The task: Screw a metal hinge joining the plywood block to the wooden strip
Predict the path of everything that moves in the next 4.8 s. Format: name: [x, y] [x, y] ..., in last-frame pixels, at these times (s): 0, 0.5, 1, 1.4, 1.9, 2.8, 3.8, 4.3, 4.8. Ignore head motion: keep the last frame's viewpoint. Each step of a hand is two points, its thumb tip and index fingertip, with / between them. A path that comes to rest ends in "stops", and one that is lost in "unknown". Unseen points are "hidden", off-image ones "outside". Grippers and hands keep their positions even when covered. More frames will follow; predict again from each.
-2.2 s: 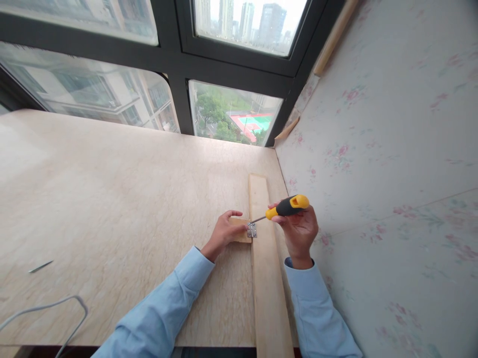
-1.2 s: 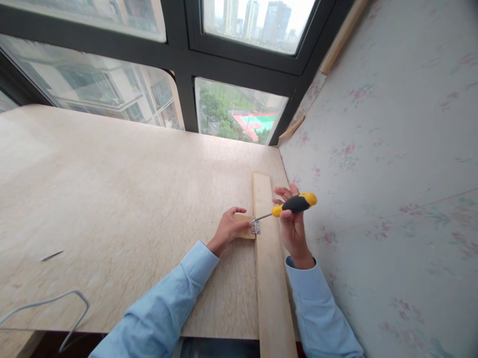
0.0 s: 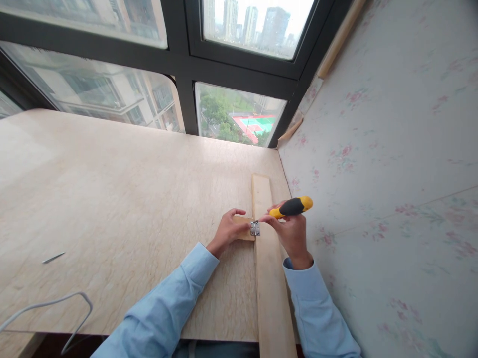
yellow and black screwdriver: [284, 211] [281, 216] [277, 210] [277, 213] [278, 213] [281, 213] [278, 207] [293, 205] [285, 217]
right hand: [261, 215]/[272, 210] [261, 221]/[258, 204] [256, 216]/[264, 206] [270, 217]/[275, 188] unknown

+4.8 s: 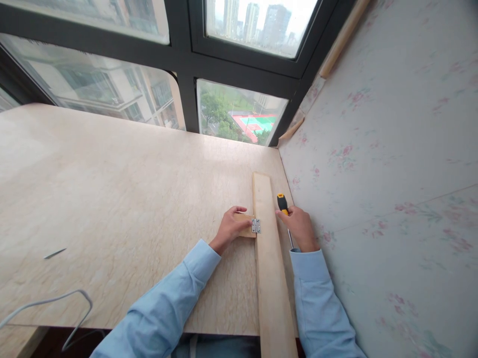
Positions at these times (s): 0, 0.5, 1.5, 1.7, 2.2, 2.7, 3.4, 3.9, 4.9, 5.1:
long metal screw: [55, 254] [55, 254] [55, 254] [47, 261] [89, 261] [231, 241] [255, 225] [264, 221] stops
right hand: [279, 211]/[284, 219] [279, 215]/[285, 219] [101, 244]/[103, 244] [47, 264]/[54, 262] [89, 267]/[86, 266] [229, 238]/[231, 233] [256, 220]/[257, 223] [264, 219]/[267, 222] [261, 221]/[265, 225] [262, 223]/[266, 226]

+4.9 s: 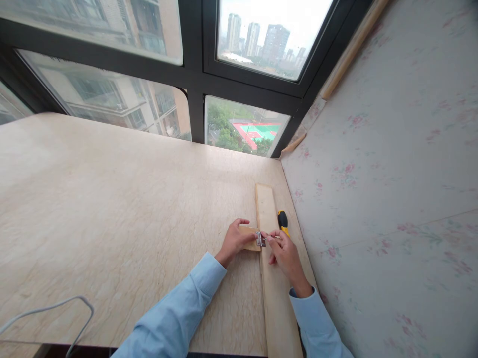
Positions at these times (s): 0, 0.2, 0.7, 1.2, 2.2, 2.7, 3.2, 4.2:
yellow and black screwdriver: [285, 227] [285, 227] [285, 227] [285, 227] [285, 227] [285, 227] [285, 230] [314, 227]
long metal screw: [270, 237] [270, 237] [265, 240] [263, 242] stops
right hand: [267, 234]/[270, 238] [268, 237]/[271, 239] [264, 240]/[262, 240] [262, 243]/[261, 244] [261, 244]/[257, 242] [257, 245]/[261, 247] [283, 230]/[287, 227] [315, 232]/[311, 219]

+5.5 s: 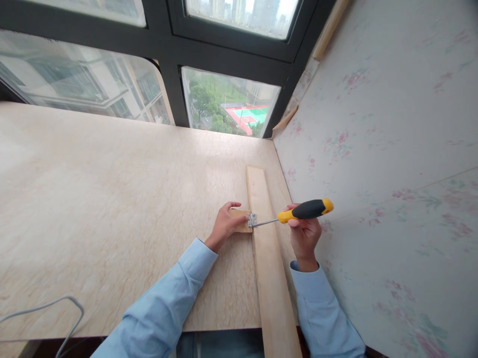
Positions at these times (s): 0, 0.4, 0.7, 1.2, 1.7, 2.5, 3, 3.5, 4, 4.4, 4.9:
yellow and black screwdriver: [296, 213] [295, 210] [296, 208] [291, 213] [297, 216] [289, 212] [278, 212] [279, 210] [273, 209] stops
right hand: [289, 219]/[287, 210] [293, 214]/[290, 202] [295, 209]/[291, 200] [288, 218]/[288, 204] [293, 220]/[293, 207] [288, 218]/[294, 196] [266, 215]/[277, 202] [263, 217]/[283, 200] [255, 219]/[288, 182] [257, 214]/[284, 183] [266, 217]/[288, 185]

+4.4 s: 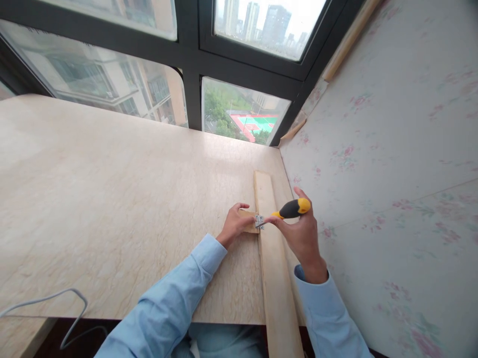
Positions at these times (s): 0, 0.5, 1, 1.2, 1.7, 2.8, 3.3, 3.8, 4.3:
yellow and black screwdriver: [286, 212] [285, 212] [289, 218] [291, 217] [317, 208] [292, 219] [292, 221] stops
small plywood block: [249, 223] [249, 222] [249, 222] [249, 223] [249, 221] [272, 224] [272, 224] [271, 223] [265, 223]
left hand: [256, 219]/[249, 208] [257, 218]/[250, 207] [258, 218]/[250, 207] [258, 219]/[250, 207] [258, 218]/[248, 206] [269, 235]/[273, 218] [267, 232]/[270, 221] [263, 238]/[270, 223] [251, 250]/[253, 231]
right hand: [269, 214]/[294, 188] [278, 217]/[298, 189] [279, 222]/[289, 195] [273, 215]/[294, 198] [313, 199]/[318, 191] [284, 214]/[286, 216] [288, 218]/[292, 211] [288, 231]/[296, 219] [259, 236]/[260, 218]

